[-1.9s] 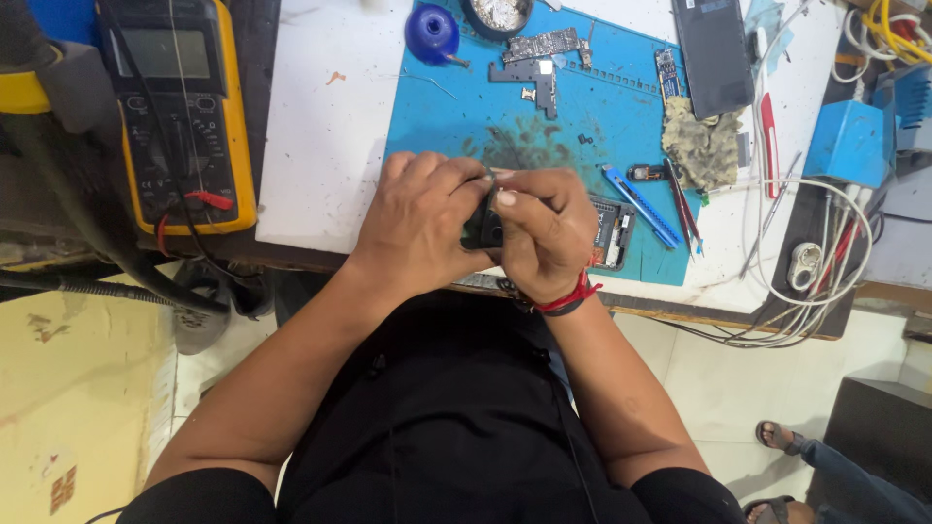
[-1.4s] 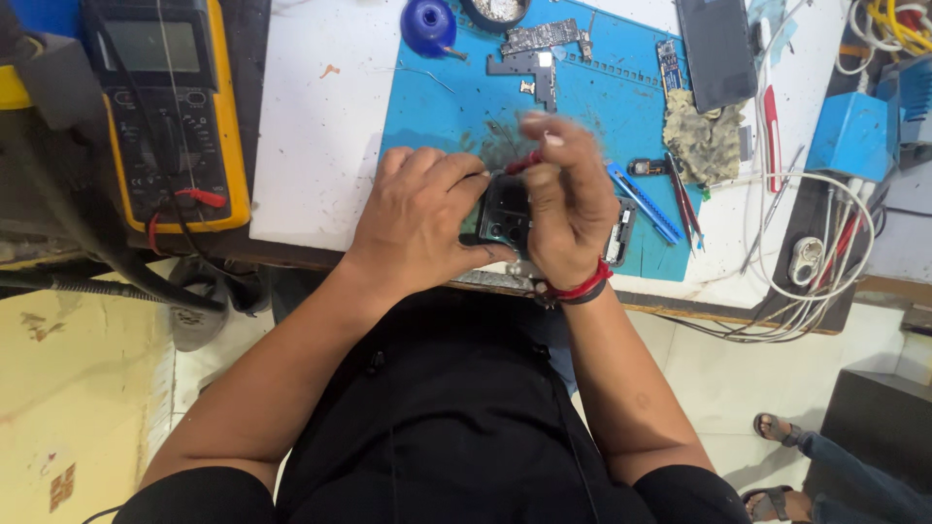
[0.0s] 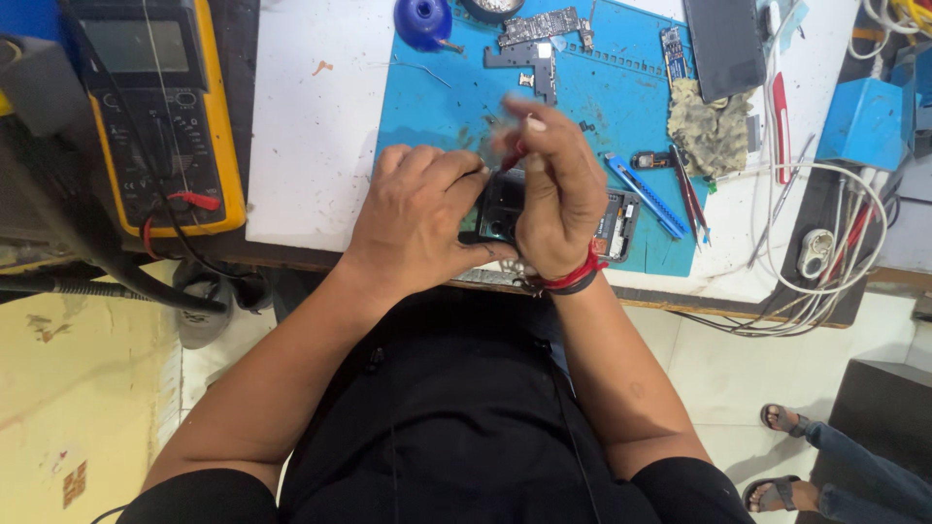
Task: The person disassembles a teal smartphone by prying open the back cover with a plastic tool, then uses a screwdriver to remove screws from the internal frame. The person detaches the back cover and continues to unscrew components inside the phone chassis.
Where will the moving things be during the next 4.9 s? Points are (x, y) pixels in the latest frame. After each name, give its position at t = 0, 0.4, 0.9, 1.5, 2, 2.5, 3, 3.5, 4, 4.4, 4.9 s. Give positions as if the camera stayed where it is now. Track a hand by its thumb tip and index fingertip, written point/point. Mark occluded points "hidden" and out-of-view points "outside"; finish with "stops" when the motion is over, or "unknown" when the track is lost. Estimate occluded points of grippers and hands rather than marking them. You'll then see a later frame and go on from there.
red precision screwdriver: (514, 153) (528, 152) (559, 161) (551, 165) (535, 175) (519, 178) (532, 156) (531, 137) (529, 148) (531, 142) (586, 163)
left hand: (507, 257)/(480, 176) (506, 260)/(480, 177) (489, 198)/(480, 193) (493, 212)/(483, 204) (494, 212)/(481, 206) (483, 205)/(475, 198) (488, 234)/(501, 126) (500, 242)/(505, 123) (500, 250)/(502, 126) (498, 249)/(501, 123) (489, 194)/(493, 178)
right hand: (521, 150)/(518, 126) (559, 141)/(596, 102) (588, 164)/(630, 133) (565, 173)/(605, 141) (537, 183)/(569, 157) (509, 184)/(528, 168) (523, 168)/(547, 131) (528, 151)/(540, 114) (532, 157)/(534, 128) (528, 154)/(554, 113) (591, 175)/(648, 145)

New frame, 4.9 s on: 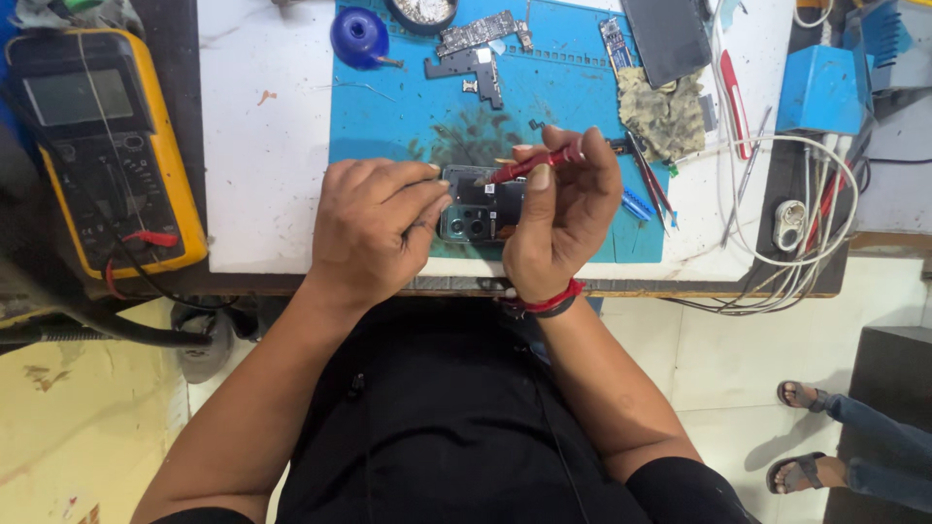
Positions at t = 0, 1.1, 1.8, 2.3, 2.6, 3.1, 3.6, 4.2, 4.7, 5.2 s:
red precision screwdriver: (530, 164) (453, 195) (474, 178) (472, 176) (485, 171) (554, 206) (530, 234) (519, 240) (493, 260) (492, 232)
left hand: (443, 206)/(443, 190) (438, 210)/(444, 191) (456, 259)/(449, 145) (454, 256)/(439, 133) (460, 256)/(446, 139) (423, 145)/(429, 122) (461, 256)/(465, 150) (463, 253)/(464, 155) stops
right hand: (538, 175)/(585, 140) (464, 210)/(463, 203) (485, 182)/(477, 155) (475, 187)/(478, 154) (500, 171)/(527, 128) (572, 213)/(613, 186) (541, 241)/(579, 223) (530, 248)/(562, 233) (495, 258)/(503, 265) (498, 241)/(511, 221)

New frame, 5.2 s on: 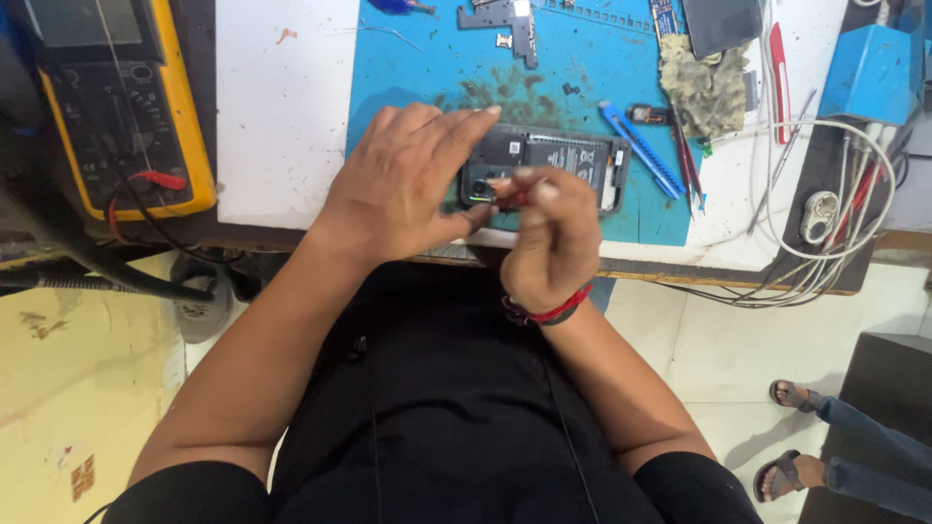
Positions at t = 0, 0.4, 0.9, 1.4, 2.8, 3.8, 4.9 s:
red precision screwdriver: (517, 198) (515, 185) (526, 191) (525, 188) (585, 188) (570, 149) (571, 122)
left hand: (479, 213)/(489, 106) (485, 210)/(488, 99) (491, 212)/(490, 100) (491, 213)/(488, 103) (498, 212)/(492, 108) stops
right hand: (522, 209)/(539, 187) (527, 194)/(535, 176) (538, 196)/(548, 175) (539, 199)/(567, 168) (577, 194)/(550, 169) (565, 158)/(606, 149) (571, 132)/(588, 95)

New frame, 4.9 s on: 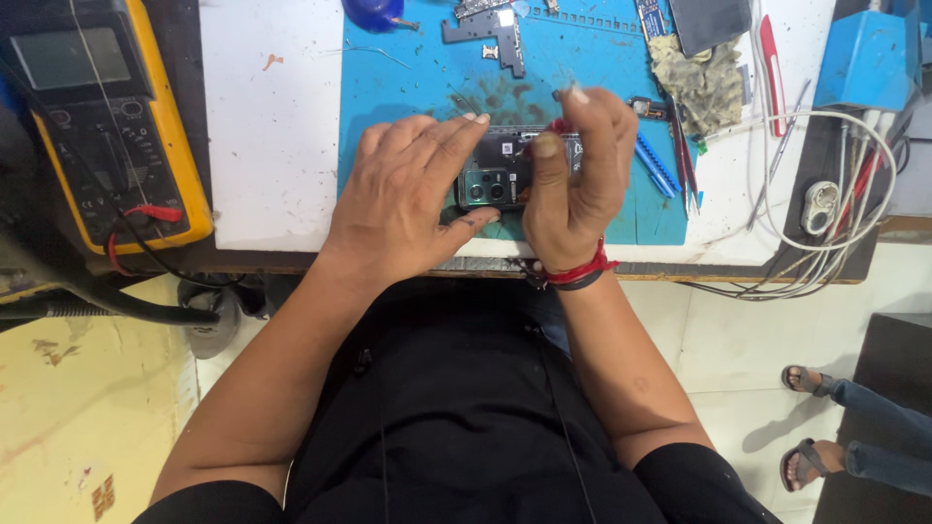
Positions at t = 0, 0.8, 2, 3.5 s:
red precision screwdriver: (556, 128) (579, 171) (535, 192) (570, 163)
left hand: (494, 219)/(479, 117) (488, 200)/(486, 182) (484, 197)/(475, 183) (487, 203)/(483, 183)
right hand: (558, 137)/(572, 100) (606, 176)/(653, 149) (557, 196)/(571, 171) (598, 170)/(634, 140)

